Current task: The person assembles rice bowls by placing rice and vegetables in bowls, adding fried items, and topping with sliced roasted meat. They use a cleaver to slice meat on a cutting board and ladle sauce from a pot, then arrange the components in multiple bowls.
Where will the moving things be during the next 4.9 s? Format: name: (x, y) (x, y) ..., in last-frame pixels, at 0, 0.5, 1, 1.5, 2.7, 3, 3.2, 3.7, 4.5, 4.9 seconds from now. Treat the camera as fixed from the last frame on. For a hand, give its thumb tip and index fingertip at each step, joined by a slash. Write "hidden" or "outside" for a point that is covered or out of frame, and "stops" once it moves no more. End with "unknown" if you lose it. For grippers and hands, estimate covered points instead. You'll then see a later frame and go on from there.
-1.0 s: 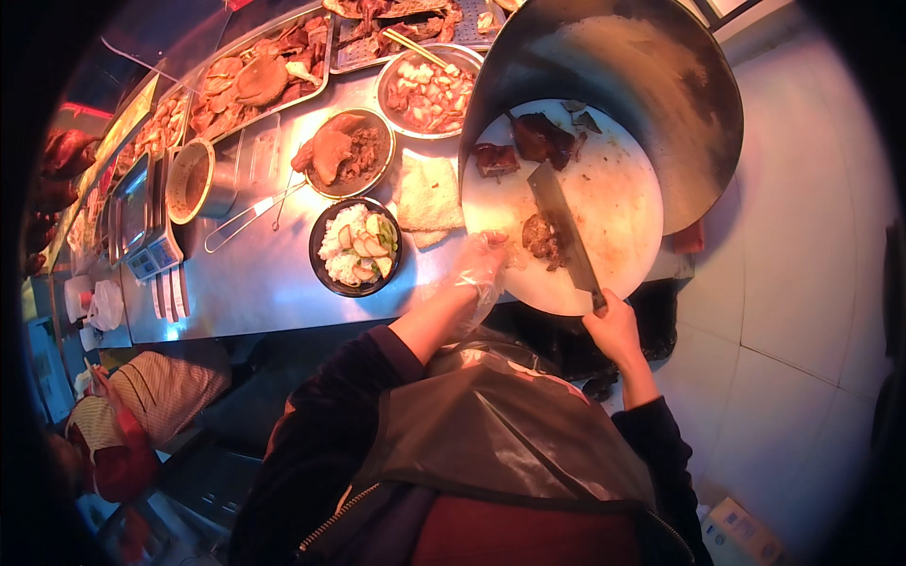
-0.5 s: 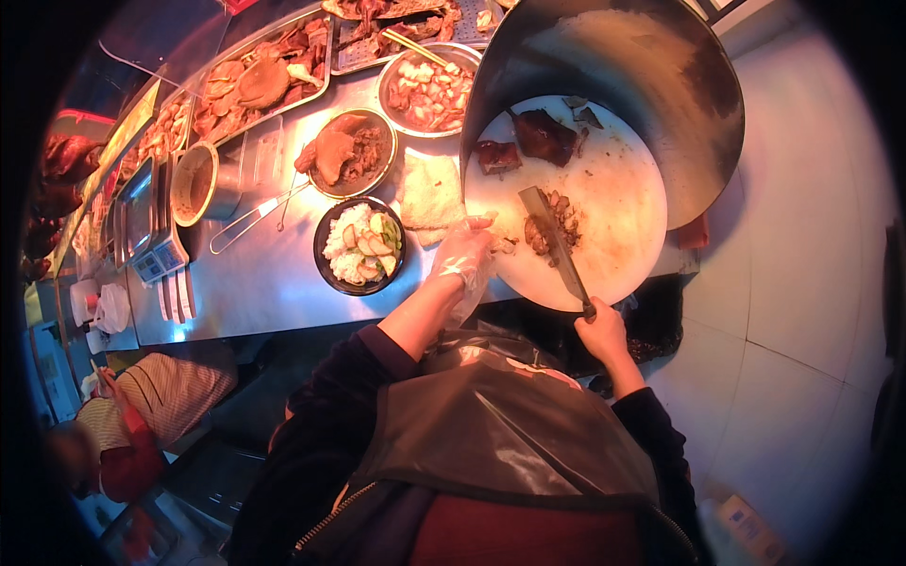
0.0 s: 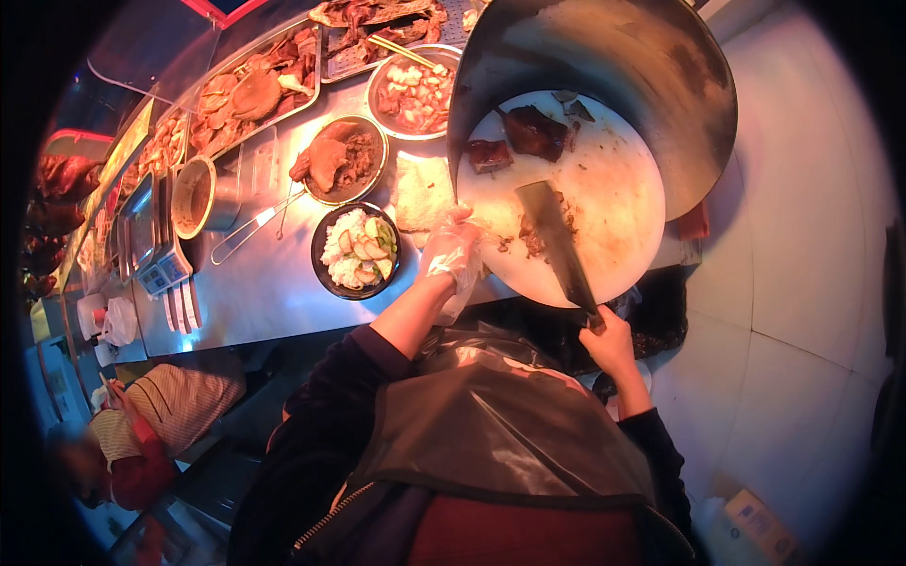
cleaver with wooden handle: (556, 246) (597, 279) (561, 252) (440, 289) (602, 241) (600, 242) (599, 234) (600, 231) (596, 235) (598, 228)
portion of chopped meat: (546, 226) (546, 226) (488, 246) (419, 271) (361, 254) stops
left hand: (475, 228)/(472, 215) (530, 224)/(526, 201) (576, 235)/(566, 181) (407, 287)/(372, 242) (331, 250)/(336, 231) (352, 225)/(361, 220) (358, 165)/(361, 160) (339, 196)/(352, 187) (368, 233)/(362, 225) (343, 224)/(348, 210)
right hand: (585, 330)/(589, 323) (569, 344)/(575, 344) (526, 314)/(532, 315) (445, 376)/(451, 370) (579, 316)/(583, 316) (580, 313)/(583, 313) (581, 308)/(584, 298) (580, 305)/(584, 294) (576, 311)/(581, 299) (579, 302)/(588, 293)

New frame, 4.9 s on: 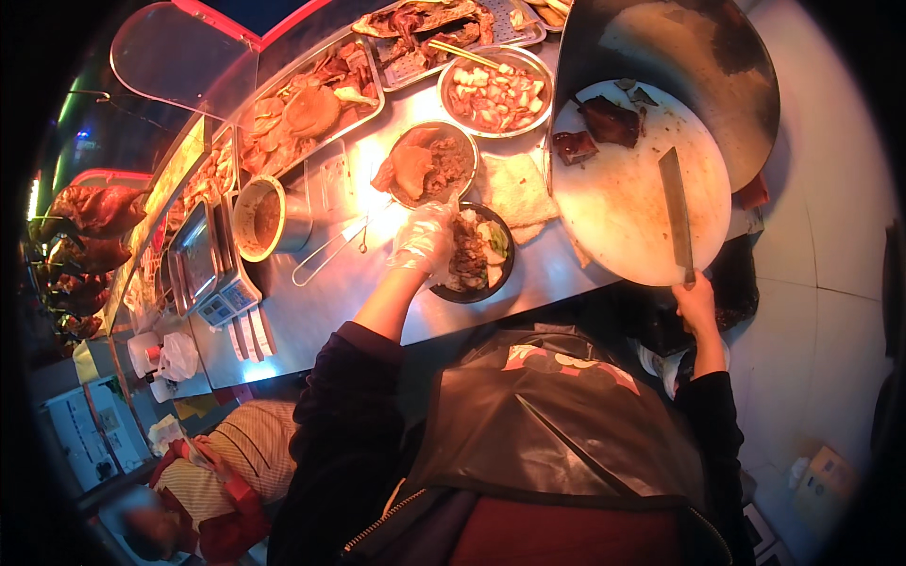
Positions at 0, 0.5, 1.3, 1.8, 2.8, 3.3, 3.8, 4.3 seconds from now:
cleaver with wooden handle: (677, 215) (685, 217) (699, 205) stops
black bowl of rice and vegetables: (469, 252) (469, 252) (469, 252) (469, 252) (690, 433) (698, 508) (647, 547) (645, 553)
portion of chopped meat: (466, 252) (466, 252) (466, 252) (466, 252) (690, 431) (701, 506) (648, 548) (647, 553)
left hand: (448, 228)/(451, 213) (419, 241)/(419, 233) (410, 312)/(411, 304) (396, 290)/(395, 276) (672, 268)/(673, 254) (759, 420)/(763, 413) (774, 447)/(778, 441) (771, 383)/(775, 377)
right hand: (675, 285)/(679, 276) (680, 279)/(692, 268) (569, 321)/(571, 305) (526, 311)/(529, 299) (670, 460)/(676, 452) (681, 520)/(683, 514) (635, 546)/(636, 539) (629, 552)/(631, 547)

